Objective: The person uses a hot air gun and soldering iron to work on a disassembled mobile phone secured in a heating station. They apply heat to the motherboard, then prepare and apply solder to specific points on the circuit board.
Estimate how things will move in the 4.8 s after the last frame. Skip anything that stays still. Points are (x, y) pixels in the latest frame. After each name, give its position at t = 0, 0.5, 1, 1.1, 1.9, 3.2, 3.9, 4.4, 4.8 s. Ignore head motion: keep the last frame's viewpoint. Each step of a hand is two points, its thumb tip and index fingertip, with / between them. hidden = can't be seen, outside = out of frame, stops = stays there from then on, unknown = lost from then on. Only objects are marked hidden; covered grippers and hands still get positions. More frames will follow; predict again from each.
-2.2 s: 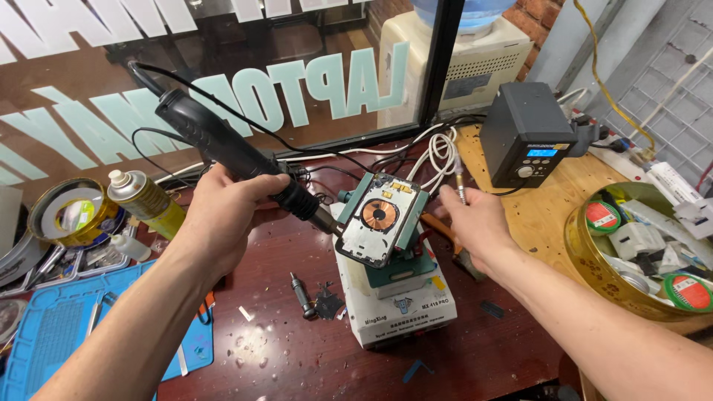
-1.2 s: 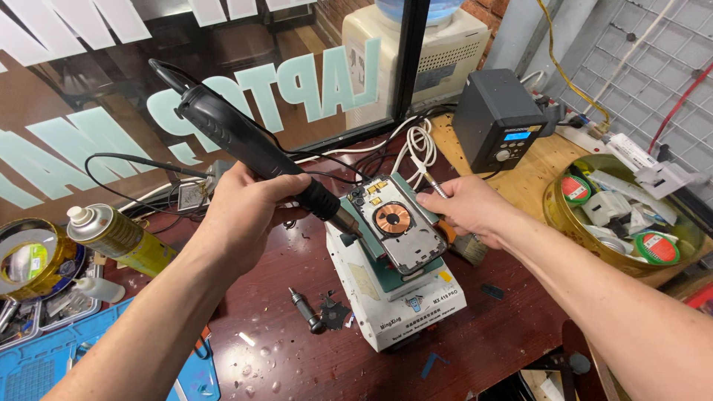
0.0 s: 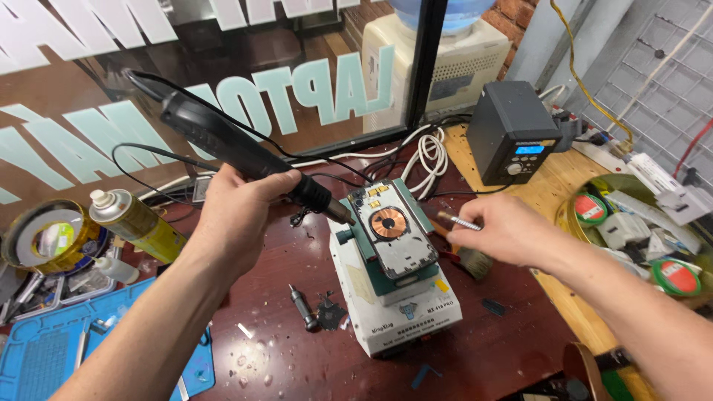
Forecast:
black hot air gun: (247, 154) (236, 151) (239, 142) (237, 146) (258, 142) (257, 157) (259, 154) (259, 156) (250, 151)
metal craft knife: (462, 223) (381, 210) (374, 236) (373, 248) (381, 253) (381, 260) (380, 257) (378, 257) (368, 242)
left hand: (292, 173)/(277, 166) (275, 169)/(265, 164) (276, 157)/(269, 155) (274, 164)/(268, 160) (296, 164)/(286, 160) (295, 178)/(285, 172) (297, 176)/(288, 170) (295, 177)/(286, 170) (289, 173)/(279, 166)
right hand: (449, 238)/(467, 241) (376, 221)/(379, 229) (377, 245)/(370, 222) (379, 258)/(375, 240) (393, 264)/(385, 248) (381, 266)/(379, 249) (378, 264)/(373, 251) (380, 264)/(376, 254) (375, 254)/(369, 243)

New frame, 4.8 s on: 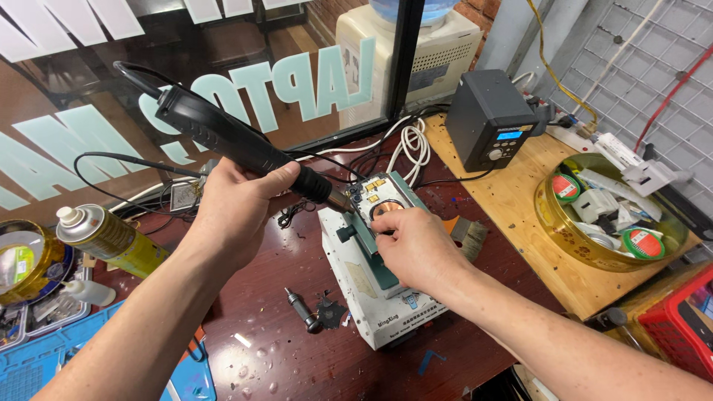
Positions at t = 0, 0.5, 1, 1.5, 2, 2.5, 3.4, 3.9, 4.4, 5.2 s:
black hot air gun: (247, 146) (248, 148) (252, 145) (245, 148) (250, 141) (252, 141) (233, 147) (243, 150) (246, 150) (254, 152)
metal craft knife: (372, 228) (371, 227) (367, 221) (364, 220) (370, 228) (363, 216) (379, 245) (376, 236) (363, 219) (385, 252)
left hand: (290, 166)/(278, 160) (292, 167)/(279, 163) (293, 164)/(279, 161) (289, 163)/(279, 160) (296, 161)/(288, 156) (291, 158)/(280, 158) (275, 165)/(263, 160) (283, 168)/(272, 162) (288, 163)/(279, 163) (296, 171)/(285, 167)
right hand: (381, 240)/(373, 230) (380, 240)/(372, 228) (378, 233)/(369, 225) (372, 223)/(363, 216) (373, 227)/(377, 230) (371, 228)/(374, 230) (381, 242)/(396, 250) (380, 244)/(390, 249) (364, 222)/(372, 228) (390, 257)/(402, 261)

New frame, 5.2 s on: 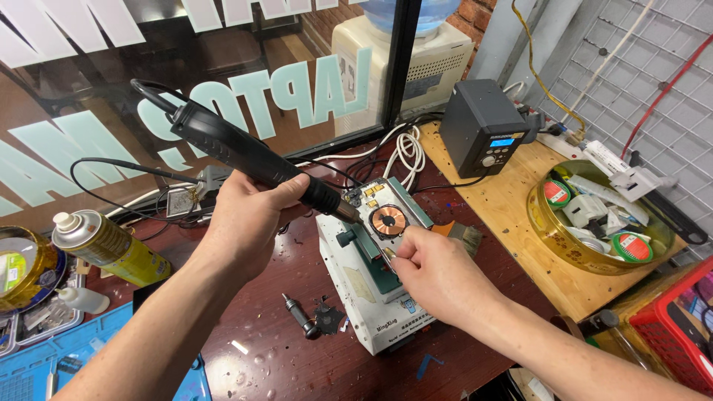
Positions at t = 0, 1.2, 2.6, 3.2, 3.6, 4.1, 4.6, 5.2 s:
black hot air gun: (261, 159) (248, 149) (243, 147) (230, 134) (253, 126) (260, 128) (247, 135) (241, 140)
metal craft knife: (388, 256) (369, 226) (378, 198) (381, 182) (382, 184) (379, 182) (385, 188) (393, 204)
left hand: (301, 178)/(290, 174) (288, 161)/(278, 160) (283, 158)/(273, 157) (268, 150)/(257, 147) (290, 135)/(281, 132) (295, 142)/(284, 139) (286, 146)/(275, 144) (281, 159)/(265, 153)
right hand: (393, 261)/(404, 265) (369, 229)/(377, 234) (384, 211)/(394, 212) (396, 189)/(393, 184) (397, 185)/(395, 183) (391, 183)/(388, 182) (400, 190)/(399, 188) (404, 206)/(405, 202)

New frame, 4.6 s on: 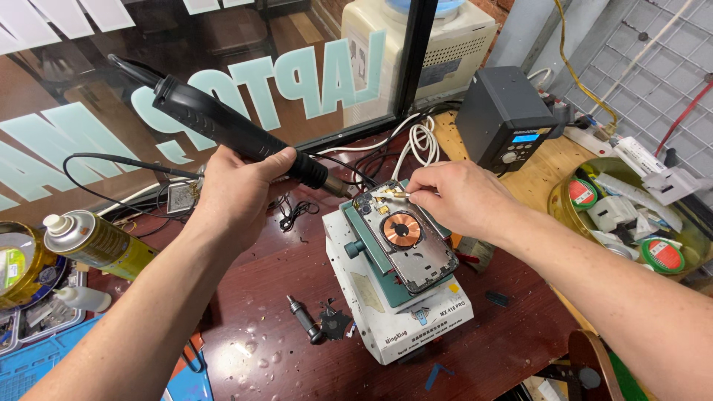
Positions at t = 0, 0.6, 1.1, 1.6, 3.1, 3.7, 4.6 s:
black hot air gun: (245, 136) (239, 141) (236, 150) (228, 158) (578, 111) (559, 124) (559, 124)
green phone clamp holder: (382, 256) (382, 256) (386, 257) (386, 258) (411, 256) stops
metal craft knife: (398, 195) (407, 213) (413, 210) (437, 206) (592, 144) (586, 136) (225, 313)
left hand: (288, 150)/(276, 146) (282, 164)/(266, 155) (277, 176)/(265, 161) (268, 183)/(257, 171) (503, 121)/(511, 145) (454, 146)/(461, 157) (211, 285)/(224, 295)
right hand: (415, 197)/(414, 194) (419, 217)/(420, 212) (426, 214)/(428, 211) (440, 210)/(443, 209) (560, 140)/(564, 143) (573, 131)/(579, 143) (202, 307)/(203, 300)

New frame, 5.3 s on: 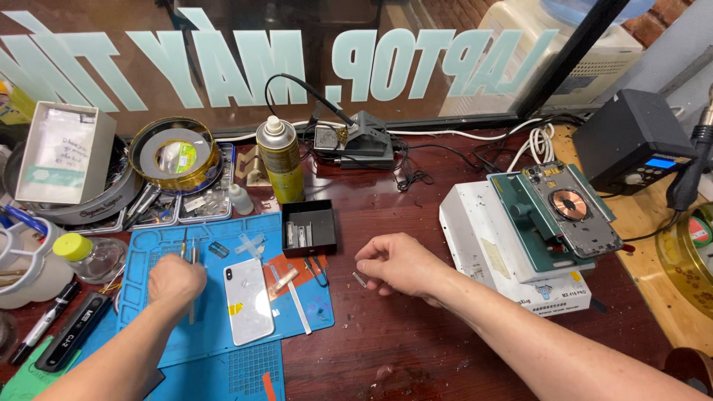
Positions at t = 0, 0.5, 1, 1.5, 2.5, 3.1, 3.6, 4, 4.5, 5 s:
metal craft knife: (195, 262) (350, 215) (396, 218) (405, 204) (408, 221) (408, 206) (395, 202) (386, 203) stops
silver tweezers: (187, 273) (382, 189) (475, 190) (453, 192) (458, 194) (452, 184) (436, 183) (426, 185) (423, 188) (421, 190)
left hand: (199, 263)/(189, 267) (379, 191)/(373, 201) (411, 190)/(414, 203) (412, 200)/(412, 212) (422, 212)/(413, 223) (406, 206)/(410, 218) (393, 205)/(391, 219) (385, 199)/(389, 213) (384, 200)/(383, 217) (381, 209)/(379, 223)
right hand: (361, 266)/(359, 265) (377, 218)/(361, 195) (462, 191)/(442, 200) (443, 195)/(434, 211) (445, 194)/(441, 209) (441, 187)/(437, 203) (425, 184)/(422, 199) (415, 186)/(412, 200) (414, 191)/(412, 203) (412, 193)/(409, 207)

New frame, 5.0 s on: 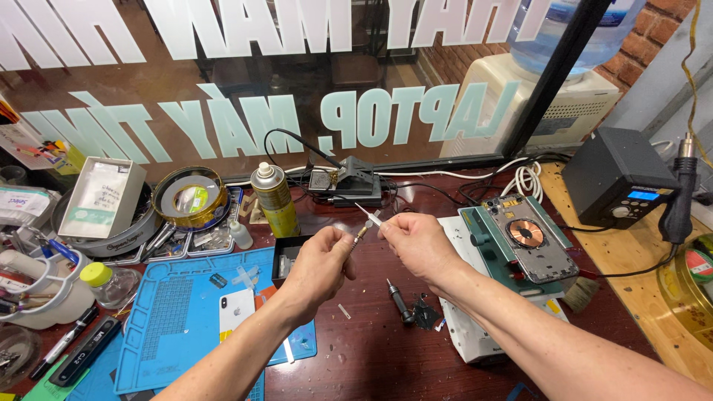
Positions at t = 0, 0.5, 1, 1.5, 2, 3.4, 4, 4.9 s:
metal craft knife: (356, 238) (357, 232) (348, 258) (333, 267) (336, 254) (324, 266) (296, 286) (314, 271)
silver tweezers: (379, 223) (376, 219) (384, 218) (369, 242) (372, 244) (390, 231) (397, 303) (359, 305)
left hand: (353, 243)/(352, 255) (348, 238)/(361, 250) (353, 240)/(359, 253) (362, 245)/(362, 257) (362, 248)/(359, 261) (347, 240)/(348, 246) (317, 259)/(320, 259) (345, 266)/(339, 257)
right hand: (381, 228)/(380, 241) (379, 224)/(377, 237) (386, 224)/(384, 236) (373, 245)/(375, 261) (378, 249)/(377, 262) (375, 240)/(386, 251) (388, 300)/(386, 299) (346, 244)/(344, 251)

